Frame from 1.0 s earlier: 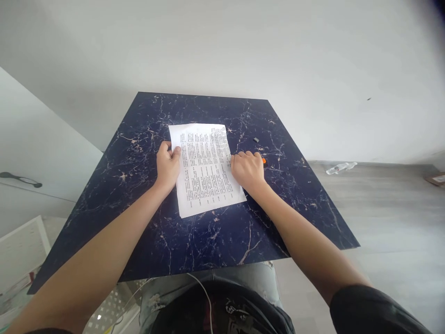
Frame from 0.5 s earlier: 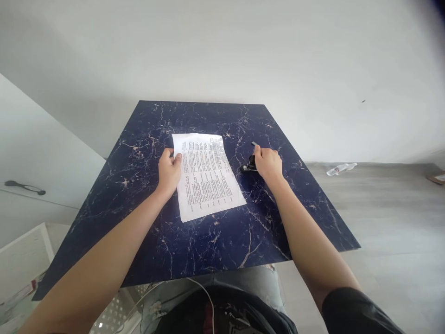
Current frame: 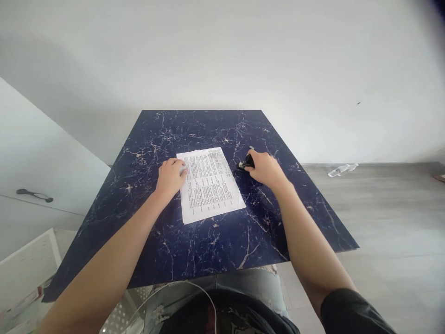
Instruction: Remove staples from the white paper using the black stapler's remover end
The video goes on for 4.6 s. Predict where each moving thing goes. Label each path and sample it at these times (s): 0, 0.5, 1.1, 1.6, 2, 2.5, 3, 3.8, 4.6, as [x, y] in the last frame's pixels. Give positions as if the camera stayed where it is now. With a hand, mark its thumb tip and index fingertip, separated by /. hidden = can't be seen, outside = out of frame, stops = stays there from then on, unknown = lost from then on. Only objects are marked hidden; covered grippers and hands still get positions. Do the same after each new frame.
white printed paper: [209, 184] [218, 198] [251, 193] [274, 194] [275, 195] [265, 195] [182, 195] [171, 200] [219, 198]
black stapler with orange end: [249, 163] [211, 181] [247, 182] [270, 184] stops
left hand: [186, 170]/[187, 167] [196, 173]/[197, 170] [186, 164]/[188, 166] [187, 164]/[188, 166] [183, 163]/[187, 166] [145, 150]/[148, 154] [70, 159]/[76, 162] [84, 157]/[84, 159] [178, 161]/[183, 164]
right hand: [248, 168]/[246, 161] [204, 186]/[206, 177] [240, 184]/[239, 177] [265, 181]/[258, 172] [257, 156]/[254, 146] [239, 160]/[238, 147] [157, 161]/[164, 148] [154, 179]/[139, 176] [207, 164]/[203, 161]

